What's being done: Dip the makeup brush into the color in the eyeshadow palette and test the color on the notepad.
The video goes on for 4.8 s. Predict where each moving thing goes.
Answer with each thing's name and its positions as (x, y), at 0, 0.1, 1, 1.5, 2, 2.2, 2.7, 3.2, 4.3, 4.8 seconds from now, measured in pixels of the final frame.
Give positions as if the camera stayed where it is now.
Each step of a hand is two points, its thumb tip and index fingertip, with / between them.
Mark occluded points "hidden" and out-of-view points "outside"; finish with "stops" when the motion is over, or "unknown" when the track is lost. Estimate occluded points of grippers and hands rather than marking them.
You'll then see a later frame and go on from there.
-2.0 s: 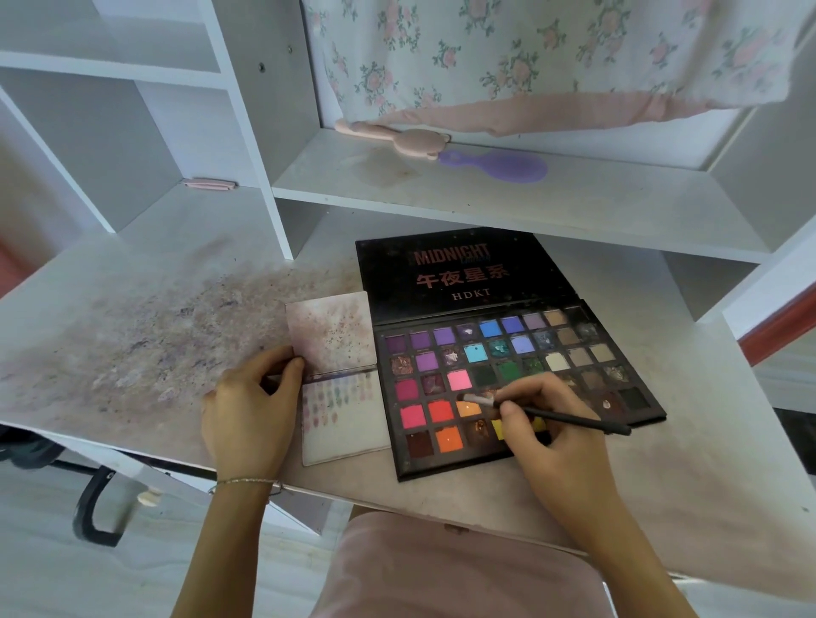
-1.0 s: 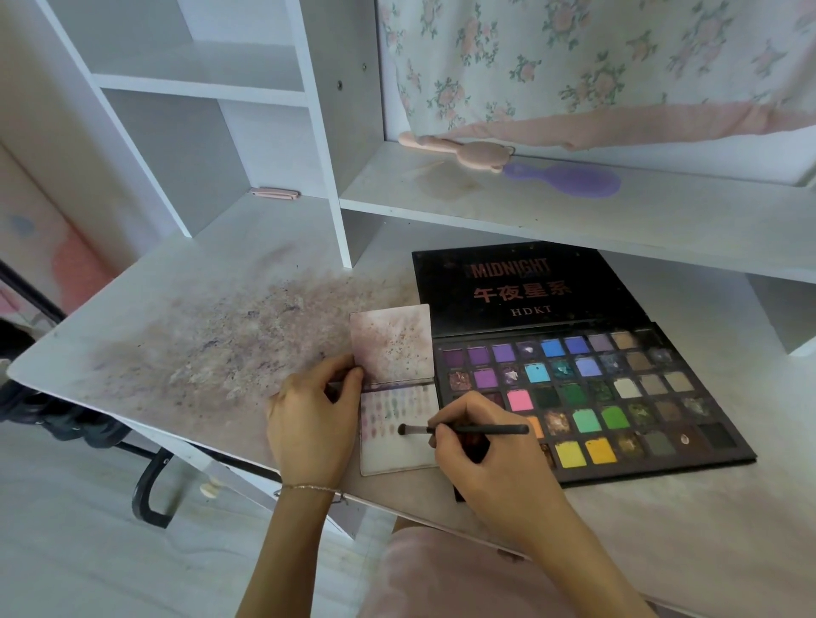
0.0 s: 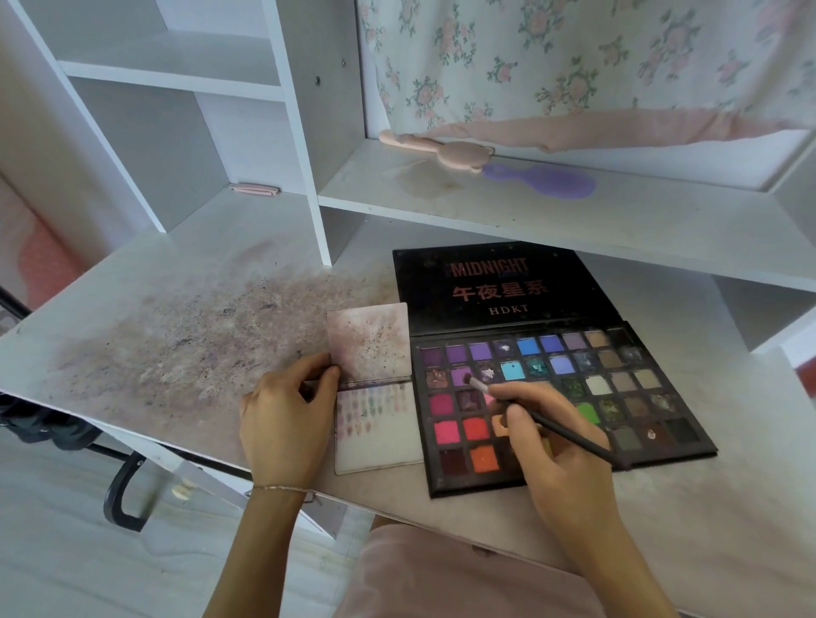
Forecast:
black makeup brush: (546, 422) (591, 428) (674, 429) (688, 431) (535, 414) (460, 409) (439, 408) (437, 409) (587, 413) (569, 398)
left hand: (333, 367)/(335, 356) (332, 368)/(333, 355) (332, 367)/(332, 354) (333, 367)/(335, 353) (335, 369)/(337, 354) (335, 369)/(336, 356) (336, 371)/(336, 357) (336, 370)/(337, 358) (349, 342)/(316, 309) (361, 315)/(343, 298)
right hand: (506, 405)/(482, 391) (536, 404)/(528, 398) (618, 415)/(613, 422) (632, 413)/(621, 418) (488, 407)/(480, 410) (422, 407)/(421, 415) (402, 409)/(404, 419) (403, 412)/(402, 418) (536, 397)/(526, 395) (525, 387)/(515, 388)

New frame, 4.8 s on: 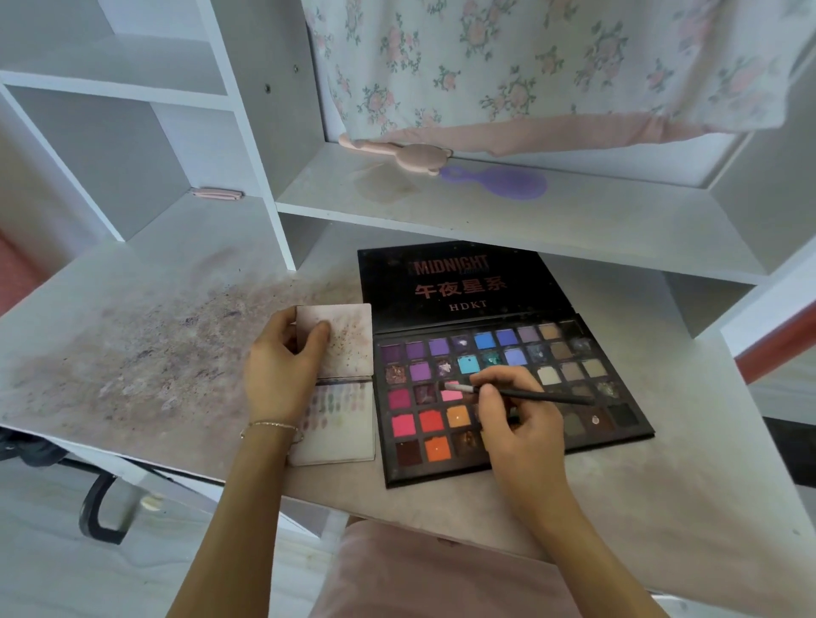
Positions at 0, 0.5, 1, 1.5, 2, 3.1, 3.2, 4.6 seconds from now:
black makeup brush: (516, 394) (654, 398) (641, 396) (643, 397) (477, 400) (400, 419) (399, 418) (500, 392)
left hand: (323, 319)/(305, 304) (323, 324)/(304, 312) (324, 326)/(307, 312) (324, 325)/(306, 310) (323, 325)/(308, 318) (321, 324)/(306, 322) (321, 324)/(306, 322) (322, 322)/(304, 315)
right hand: (478, 384)/(465, 387) (607, 387)/(595, 381) (592, 389)/(588, 394) (597, 387)/(590, 392) (436, 396)/(432, 398) (369, 421)/(363, 419) (369, 419)/(363, 417) (466, 375)/(447, 363)

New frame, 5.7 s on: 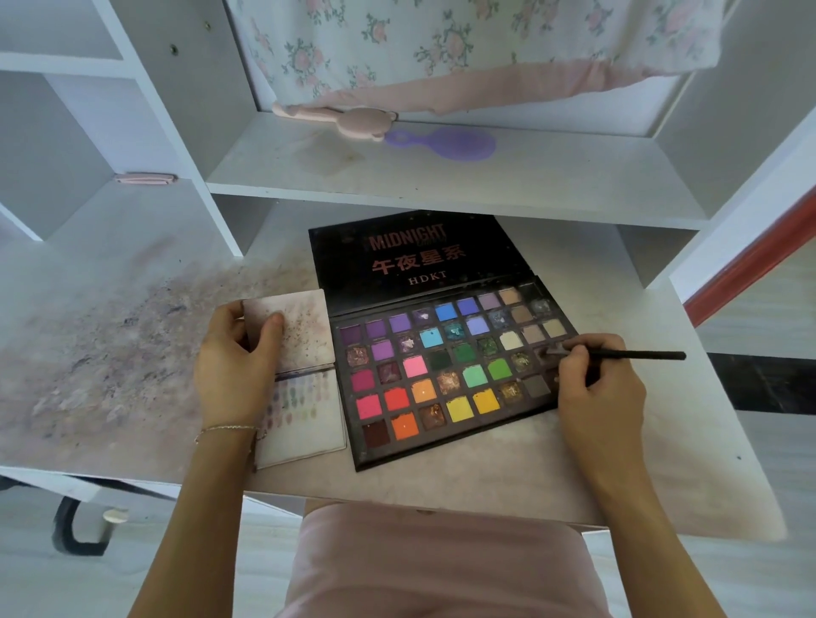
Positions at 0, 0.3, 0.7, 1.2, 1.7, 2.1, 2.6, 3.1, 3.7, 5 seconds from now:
black makeup brush: (612, 354) (619, 354) (563, 353) (382, 386) (367, 396) (368, 398) (367, 396) (433, 374) (650, 350) (552, 364)
right hand: (571, 344)/(564, 350) (572, 345)/(566, 345) (515, 346)/(504, 348) (342, 391)/(332, 390) (330, 404)/(326, 400) (331, 406)/(327, 402) (331, 406)/(325, 400) (388, 369)/(373, 367) (605, 338)/(601, 328) (503, 361)/(495, 361)

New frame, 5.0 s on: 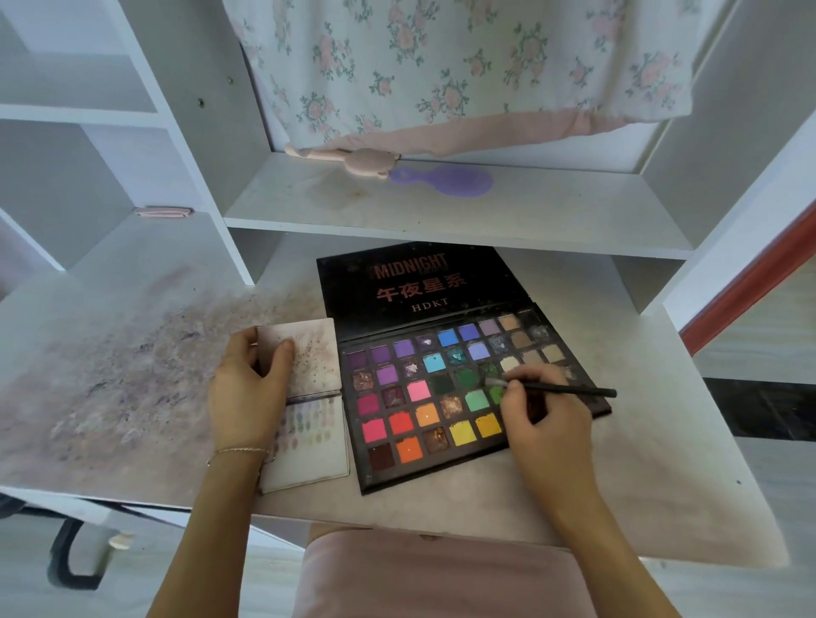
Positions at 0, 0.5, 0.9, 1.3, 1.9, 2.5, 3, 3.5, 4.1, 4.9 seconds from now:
black makeup brush: (549, 387) (387, 417) (383, 424) (381, 426) (444, 417) (419, 414) (412, 406) (396, 415) (368, 419) (288, 445)
small swatch notepad: (302, 399) (305, 399) (308, 399) (306, 401) (305, 399) (280, 394) (273, 395) stops
black eyeshadow palette: (450, 352) (450, 352) (450, 352) (450, 352) (450, 352) (444, 340) stops
left hand: (287, 338)/(263, 326) (284, 337)/(265, 327) (285, 337)/(266, 327) (286, 337)/(268, 328) (284, 336)/(269, 331) (260, 344)/(250, 351) (237, 364)/(233, 353) (219, 381)/(230, 372) stops
right hand: (503, 385)/(495, 385) (348, 421)/(341, 421) (347, 428)/(342, 425) (346, 432)/(339, 429) (403, 409)/(384, 406) (381, 417)/(361, 422) (370, 408)/(360, 420) (358, 428)/(349, 429) (329, 429)/(316, 427) (254, 460)/(242, 462)

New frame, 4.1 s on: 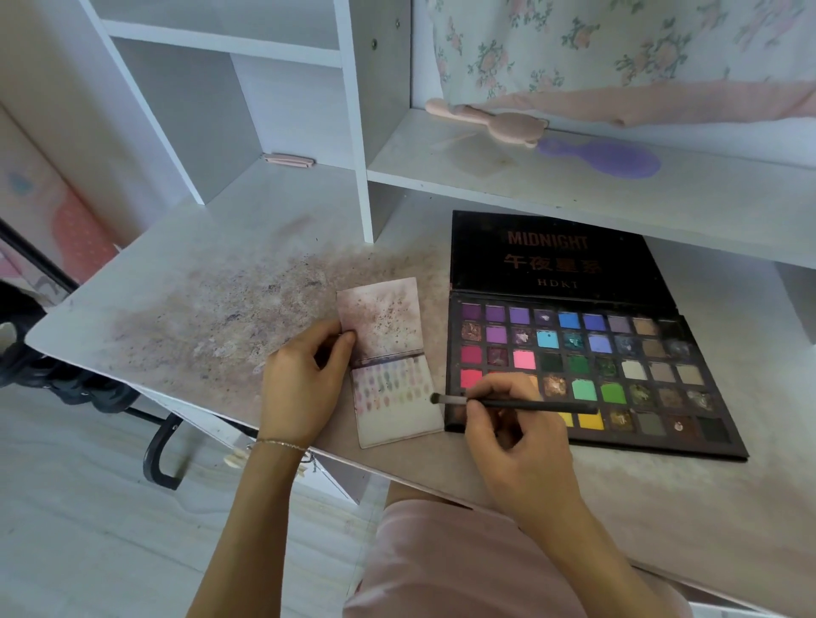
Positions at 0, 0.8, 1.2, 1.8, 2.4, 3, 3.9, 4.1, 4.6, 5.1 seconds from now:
black makeup brush: (513, 403) (420, 410) (418, 413) (416, 412) (527, 391) (591, 416) (536, 403) (460, 400) (434, 400) (432, 404)
right hand: (463, 403)/(460, 400) (387, 418)/(374, 418) (387, 421)/(378, 420) (387, 419)/(379, 421) (483, 381)/(464, 375) (540, 406)/(535, 409) (486, 397)/(480, 397) (426, 400)/(415, 399) (403, 404)/(398, 407) (401, 409)/(397, 413)

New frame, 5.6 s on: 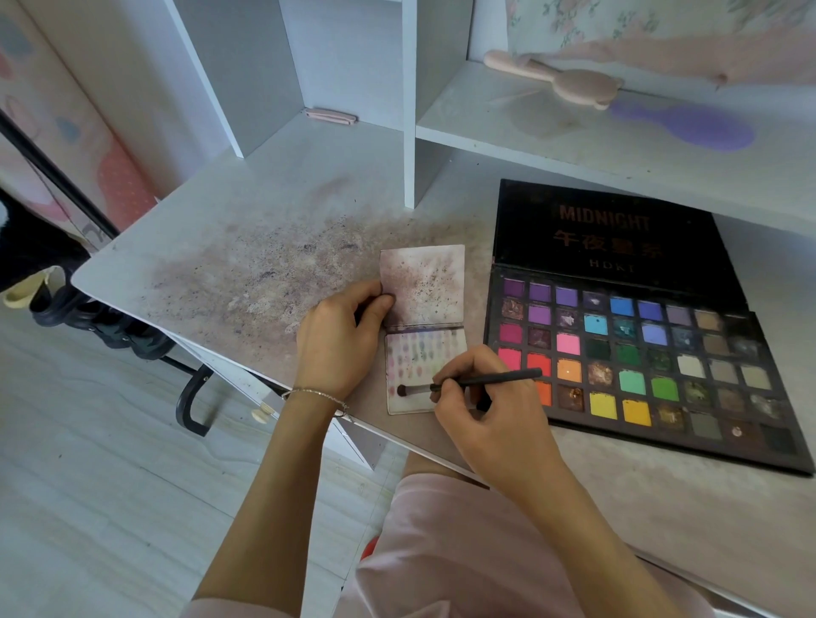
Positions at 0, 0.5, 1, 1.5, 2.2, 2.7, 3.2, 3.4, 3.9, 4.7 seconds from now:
black makeup brush: (469, 381) (498, 376) (679, 385) (673, 397) (681, 398) (508, 380) (477, 373) (475, 375) (476, 373) (513, 369)
right hand: (436, 383)/(434, 387) (461, 370)/(446, 366) (617, 371)/(607, 369) (628, 396)/(610, 394) (621, 390)/(611, 394) (466, 382)/(463, 382) (443, 380)/(434, 377) (441, 382)/(434, 385) (440, 381)/(434, 384) (472, 366)/(459, 364)

